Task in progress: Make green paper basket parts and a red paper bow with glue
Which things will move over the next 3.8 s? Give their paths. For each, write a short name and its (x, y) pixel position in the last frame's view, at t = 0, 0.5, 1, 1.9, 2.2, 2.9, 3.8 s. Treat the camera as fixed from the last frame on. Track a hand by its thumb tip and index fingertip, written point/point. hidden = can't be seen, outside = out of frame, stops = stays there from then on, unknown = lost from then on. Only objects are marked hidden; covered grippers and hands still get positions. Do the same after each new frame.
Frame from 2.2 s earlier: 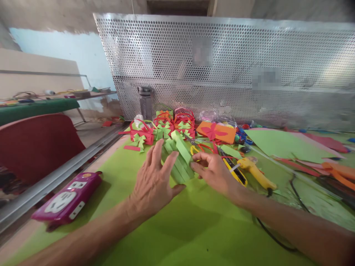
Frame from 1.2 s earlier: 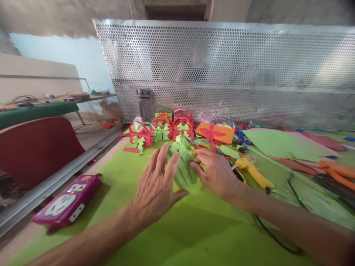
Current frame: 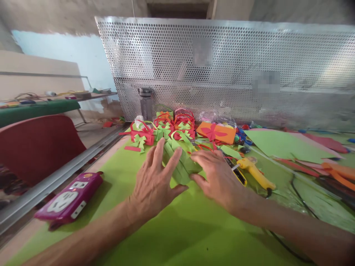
green paper basket with handle: (181, 163) (181, 163) (181, 163) (179, 163) (181, 163) (183, 165) (186, 170)
left hand: (183, 183)/(180, 149) (185, 183)/(179, 148) (186, 184)/(179, 147) (185, 183)/(176, 147) (186, 185)/(178, 147) (190, 189)/(180, 149) (190, 192)/(183, 154)
right hand: (194, 173)/(190, 165) (197, 167)/(188, 160) (201, 164)/(192, 163) (196, 166)/(189, 164) (195, 163)/(191, 167) (192, 164)/(190, 161) (189, 168)/(193, 171)

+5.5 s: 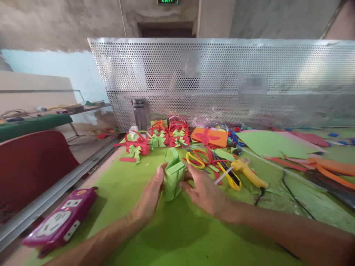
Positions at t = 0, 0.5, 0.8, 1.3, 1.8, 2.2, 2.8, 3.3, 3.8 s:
green paper basket with handle: (174, 178) (173, 178) (176, 178) (181, 171) (178, 185) (179, 180) (177, 184) (179, 191) (179, 193)
left hand: (159, 169)/(171, 161) (163, 169)/(166, 156) unknown

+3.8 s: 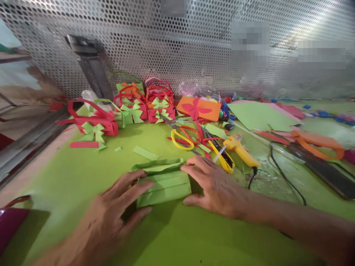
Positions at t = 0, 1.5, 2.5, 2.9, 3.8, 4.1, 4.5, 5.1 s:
green paper basket with handle: (164, 186) (166, 195) (168, 189) (165, 191) (163, 188) (163, 185) (164, 188) (164, 189)
left hand: (148, 205)/(154, 184) (154, 213)/(156, 186) (164, 202)/(174, 183) (141, 193)/(149, 170) (158, 204)/(170, 185) (158, 203)/(168, 182) (158, 202)/(168, 184) (160, 203)/(171, 184)
right hand: (185, 203)/(182, 173) (185, 206)/(179, 187) (183, 203)/(176, 181) (188, 195)/(180, 178) (190, 193)/(186, 177) (195, 183)/(193, 189) (192, 183)/(188, 185) (189, 187)/(181, 187)

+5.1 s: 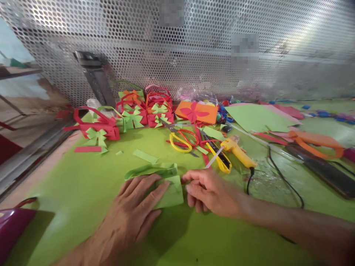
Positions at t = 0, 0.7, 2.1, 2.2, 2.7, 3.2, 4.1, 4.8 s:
green paper basket with handle: (161, 190) (161, 192) (165, 196) (164, 196) (161, 198) (164, 195) (164, 192) (166, 186)
left hand: (157, 204)/(168, 185) (161, 204)/(171, 185) (167, 212)/(172, 187) (167, 211)/(172, 186) (127, 202)/(130, 197) (136, 212)/(139, 193) (135, 192)/(138, 188) (130, 192)/(123, 198)
right hand: (186, 188)/(178, 188) (187, 188)/(188, 197) (179, 212)/(174, 189) (179, 211)/(174, 188) (183, 204)/(178, 181) (184, 202)/(182, 180) (189, 193)/(187, 170) (194, 186)/(191, 165)

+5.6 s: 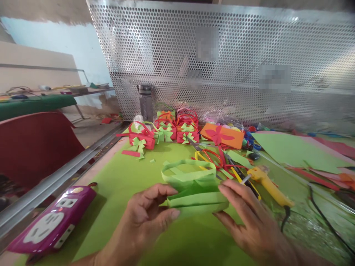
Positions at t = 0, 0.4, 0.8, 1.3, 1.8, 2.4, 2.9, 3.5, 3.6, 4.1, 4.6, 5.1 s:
green paper basket with handle: (196, 198) (195, 197) (193, 197) (193, 202) (191, 207) (192, 202) (189, 204) (192, 207) (191, 208) (192, 209) (193, 208) (189, 206)
left hand: (182, 213)/(177, 199) (177, 208)/(169, 191) (174, 197)/(171, 191) (176, 197)/(171, 189) (178, 197)/(175, 191) (172, 197)/(169, 190) (175, 205)/(179, 201) (178, 205)/(182, 207) (178, 206)/(183, 208) (178, 208)/(182, 212) (179, 209)/(182, 214) (169, 198)/(170, 196)
right hand: (221, 210)/(218, 189) (220, 209)/(217, 189) (217, 213)/(212, 193) (225, 194)/(216, 180) (210, 211)/(207, 198) (207, 207)/(202, 198) (207, 210)/(201, 206) (204, 223)/(202, 213) (205, 222)/(202, 216) (206, 221)/(201, 204) (202, 220)/(200, 202) (203, 218)/(202, 203)

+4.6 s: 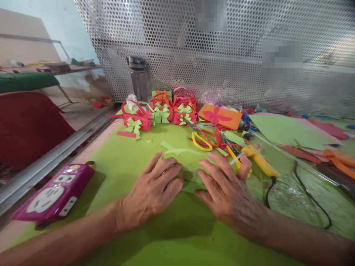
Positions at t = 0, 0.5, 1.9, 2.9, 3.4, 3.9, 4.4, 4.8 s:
green paper basket with handle: (189, 180) (185, 179) (183, 169) (182, 165) (178, 166) (183, 168) (188, 169) (191, 158)
left hand: (176, 181)/(179, 185) (166, 171)/(167, 169) (181, 165)/(182, 164) (175, 161)/(179, 155) (172, 163)/(175, 149) unknown
right hand: (197, 189)/(196, 175) (198, 188)/(197, 175) (205, 189)/(195, 174) (204, 188)/(203, 161) (213, 181)/(200, 167) (218, 171)/(208, 152) (192, 189)/(189, 146) (190, 178)/(193, 136)

